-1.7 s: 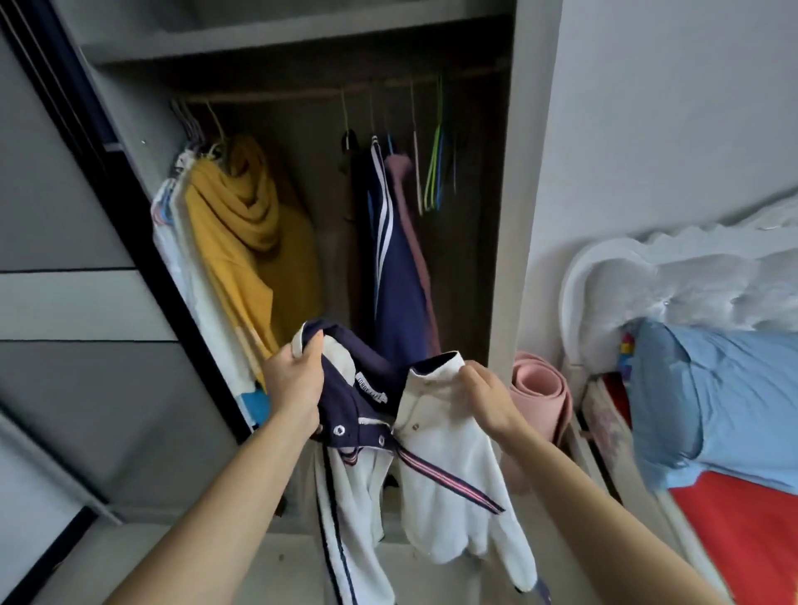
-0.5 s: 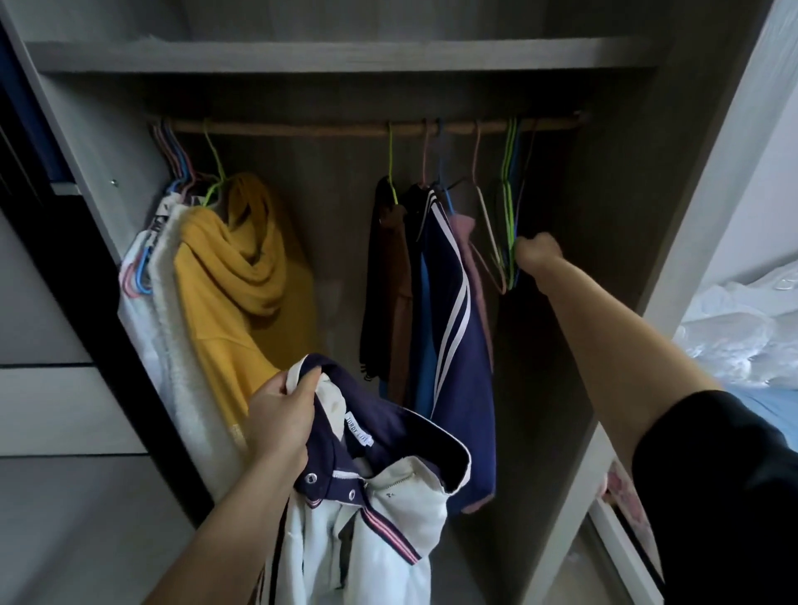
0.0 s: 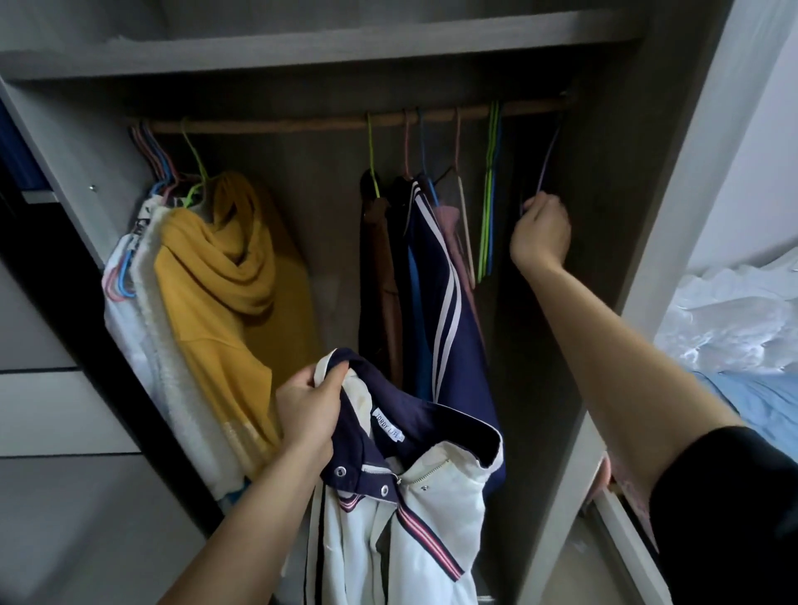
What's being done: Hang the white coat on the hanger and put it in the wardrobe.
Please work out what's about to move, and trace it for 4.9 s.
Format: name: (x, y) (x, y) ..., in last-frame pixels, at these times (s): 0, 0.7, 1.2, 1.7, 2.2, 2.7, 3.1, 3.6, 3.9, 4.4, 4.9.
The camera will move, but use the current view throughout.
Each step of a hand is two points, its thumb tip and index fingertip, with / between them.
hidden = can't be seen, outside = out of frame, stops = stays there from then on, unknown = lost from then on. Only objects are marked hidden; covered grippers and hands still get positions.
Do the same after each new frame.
white coat with navy collar: (399, 505) (395, 558) (396, 572) (371, 508) (362, 482) (362, 489) (355, 515) (337, 593) outside outside outside
thin purple hanger: (542, 181) (552, 390) (548, 213) (537, 177) (541, 195) stops
blue hanger: (493, 225) (493, 225) (493, 225) (493, 225) (492, 215) (512, 178) (531, 334) (532, 491) (501, 600) (418, 592) (424, 574)
left hand: (344, 362)/(347, 368) (367, 395)/(359, 399) (353, 398)/(348, 399) (331, 371)/(326, 371) (325, 365)/(320, 365) (320, 371)/(315, 369) (321, 376)/(314, 381) (321, 436)/(310, 434) (315, 465)/(312, 463) (339, 465)/(345, 449) (367, 459)/(383, 439)
right hand: (543, 198)/(527, 207) (572, 456)/(577, 507) (564, 237)/(563, 242) (545, 195)/(546, 207) (498, 206)/(499, 228) (520, 188)/(513, 192) (517, 339)/(529, 346) (544, 486)/(571, 535) (513, 558)/(569, 603) (380, 515)/(374, 550) (400, 451)/(400, 500)

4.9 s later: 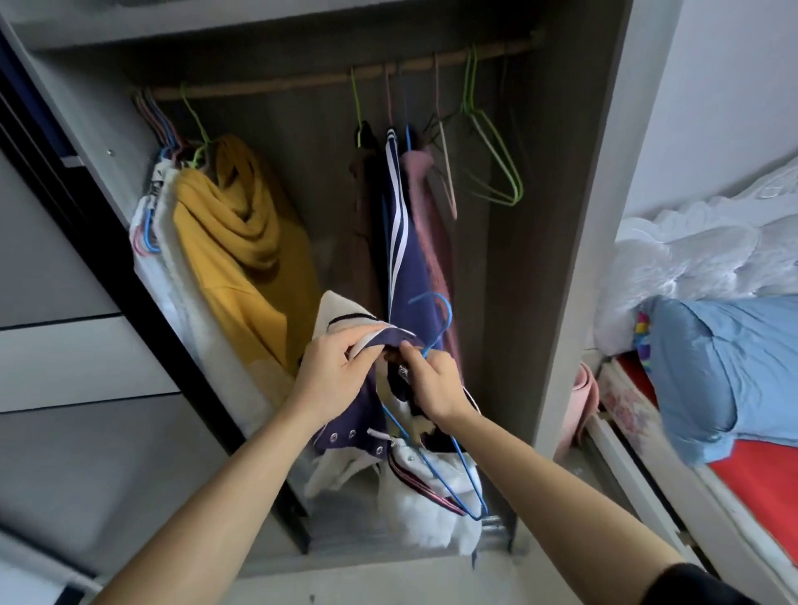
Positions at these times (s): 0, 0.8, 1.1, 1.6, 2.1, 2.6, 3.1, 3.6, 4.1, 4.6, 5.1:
white coat with navy collar: (393, 455) (360, 396) (359, 400) (369, 402) (381, 425) (394, 434) (438, 439) (412, 429) (411, 451) (348, 413) (350, 327)
blue hanger: (430, 430) (433, 295) (449, 287) (371, 264) (384, 301) (396, 336) (383, 314) (380, 315) (337, 325) (282, 268) (291, 173)
left hand: (378, 343)/(390, 328) (367, 263)/(319, 262) (353, 253)/(315, 251) (294, 271)/(264, 273) (343, 278)/(329, 287) (386, 307)/(364, 323) (369, 277)/(363, 319) (344, 261)/(362, 287) (315, 263)/(312, 304) (271, 270)/(276, 264) (277, 196)/(279, 184)
right hand: (404, 343)/(407, 379) (435, 409)/(432, 390) (445, 378)/(424, 329) (479, 348)/(487, 330) (480, 351)/(492, 358) (500, 329)/(497, 320) (504, 328)/(526, 308) (454, 283)/(449, 294) (417, 332)/(416, 341) (340, 280)/(372, 315) (315, 182)/(340, 218)

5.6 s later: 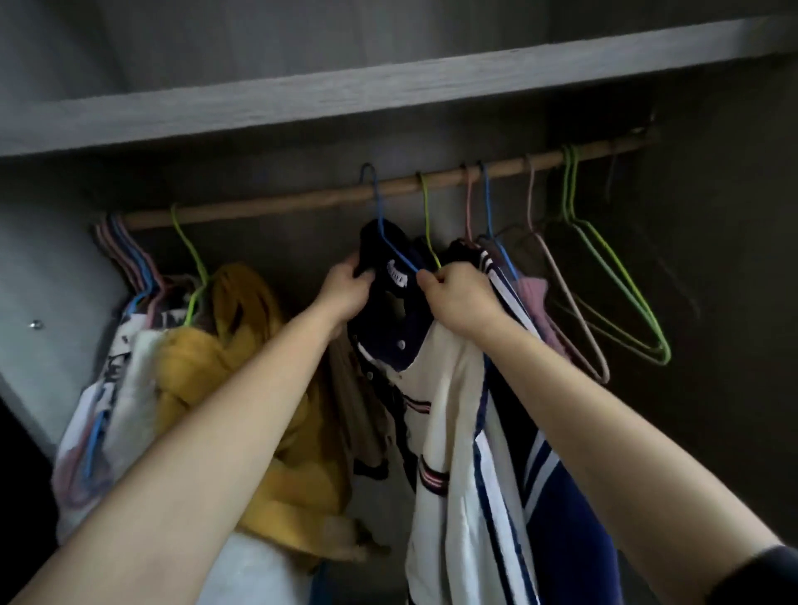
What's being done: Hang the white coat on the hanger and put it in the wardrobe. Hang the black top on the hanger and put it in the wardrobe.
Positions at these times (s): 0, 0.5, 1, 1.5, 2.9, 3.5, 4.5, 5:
white coat with navy collar: (430, 405) (445, 483) stops
blue hanger: (389, 247) (391, 282) stops
left hand: (372, 271)/(372, 255) (346, 363)/(358, 360) outside unknown
right hand: (421, 273)/(436, 306) (461, 365)/(453, 379) outside unknown

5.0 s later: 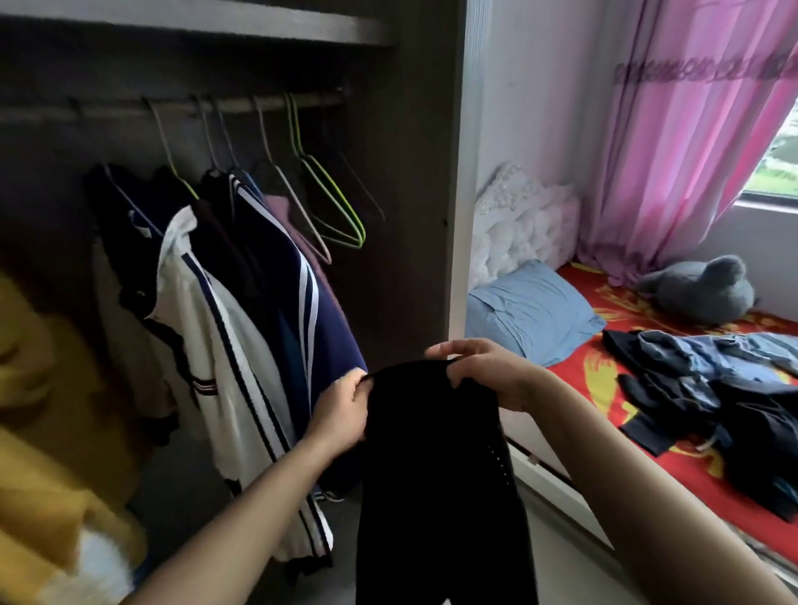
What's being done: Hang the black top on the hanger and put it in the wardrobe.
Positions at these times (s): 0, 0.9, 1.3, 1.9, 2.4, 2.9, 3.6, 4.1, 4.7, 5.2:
black long-sleeved top: (439, 486) (303, 432) (336, 474) (369, 532) (362, 595) (337, 560) (366, 469) (384, 431) (381, 473) (358, 457)
pale pink hanger: (293, 206) (303, 161) (362, 328) (441, 425) (483, 542) (446, 536) (429, 501) (453, 473) (459, 446) (380, 377)
left hand: (371, 379)/(374, 398) (257, 306)/(267, 328) (282, 347)/(290, 379) (340, 458)/(330, 456) (316, 473)/(316, 472) (340, 461)/(341, 453) (351, 400)/(355, 393) (366, 351)/(354, 331) (386, 306)/(364, 355) (304, 307)/(298, 336)
right hand: (449, 385)/(424, 364) (313, 191)/(300, 206) (384, 376)/(384, 380) (457, 456)/(473, 481) (472, 511)/(477, 542) (423, 497)/(427, 532) (400, 401)/(392, 420) (423, 365)/(430, 381) (424, 381)/(390, 399) (464, 452)/(435, 458)

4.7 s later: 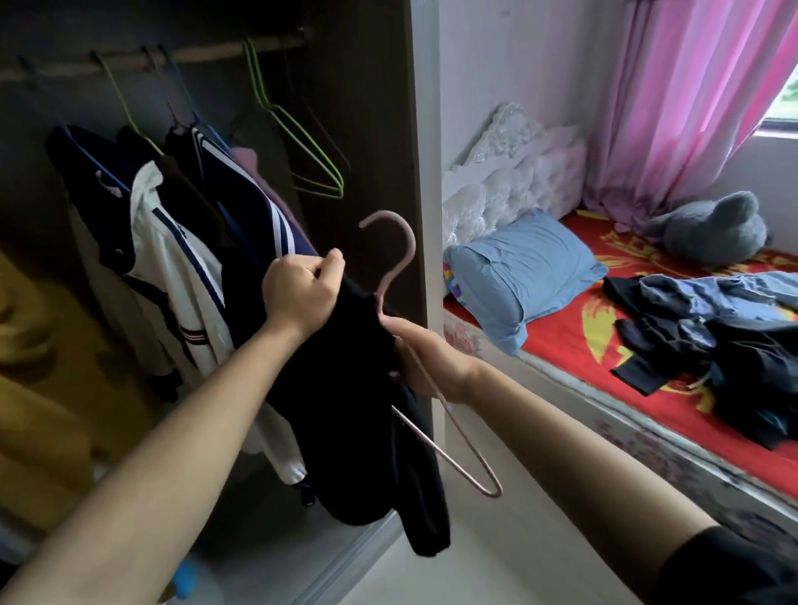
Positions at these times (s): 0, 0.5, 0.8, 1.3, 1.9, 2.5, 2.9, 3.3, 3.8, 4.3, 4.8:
black long-sleeved top: (343, 405) (328, 393) (324, 398) (347, 410) (334, 408) (362, 420) (346, 405) (329, 400) (375, 423) (393, 413) (370, 404)
pale pink hanger: (418, 380) (348, 323) (322, 300) (320, 304) (320, 314) (326, 313) (326, 278) (312, 297) (342, 319) (386, 320) (426, 331)
left hand: (338, 250)/(315, 296) (264, 255)/(259, 283) (235, 275)/(226, 283) (235, 287)/(230, 291) (244, 272)/(246, 303) (285, 279)/(281, 303) (266, 256)/(271, 275) (262, 263)/(257, 291) (360, 292)/(318, 316) (384, 330)/(377, 318) (293, 265)/(292, 266)
right hand: (376, 319)/(347, 338) (420, 385)/(396, 392) (406, 392)/(404, 366) (438, 373)/(456, 335) (420, 400)/(433, 374) (420, 402)/(433, 396) (441, 390)/(440, 373) (456, 377)/(452, 363) (442, 346)/(429, 336) (403, 329)/(400, 330) (446, 343)/(453, 354)

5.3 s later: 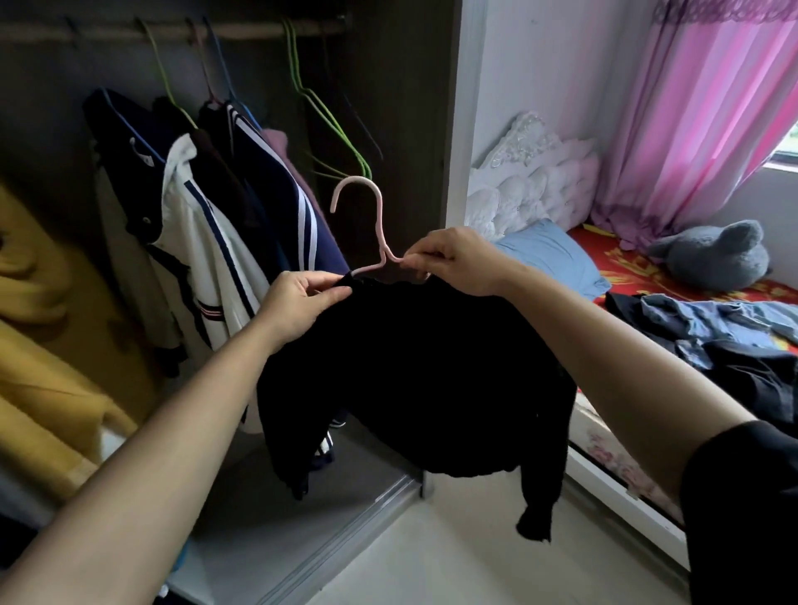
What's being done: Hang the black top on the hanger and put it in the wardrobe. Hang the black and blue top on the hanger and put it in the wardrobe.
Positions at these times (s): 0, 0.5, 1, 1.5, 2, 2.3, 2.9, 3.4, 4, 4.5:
black long-sleeved top: (424, 374) (365, 361) (297, 377) (194, 297) (134, 273) (108, 269) (108, 269) hidden hidden hidden
pale pink hanger: (387, 259) (367, 236) (203, 225) (48, 114) (33, 108) (30, 111) (30, 111) hidden hidden hidden
left hand: (348, 291)/(353, 278) (296, 258)/(306, 253) (160, 268)/(164, 252) (6, 155)/outside outside outside (295, 319)/(284, 284) (653, 377)/(633, 332) outside/(778, 348) (790, 361)/(788, 336)
right hand: (407, 262)/(405, 267) (392, 240)/(393, 247) (219, 225)/(238, 243) (72, 110)/(82, 128) (43, 125)/(41, 132) (70, 121)/(75, 126) (397, 310)/(405, 290) (717, 408)/(750, 371) outside outside

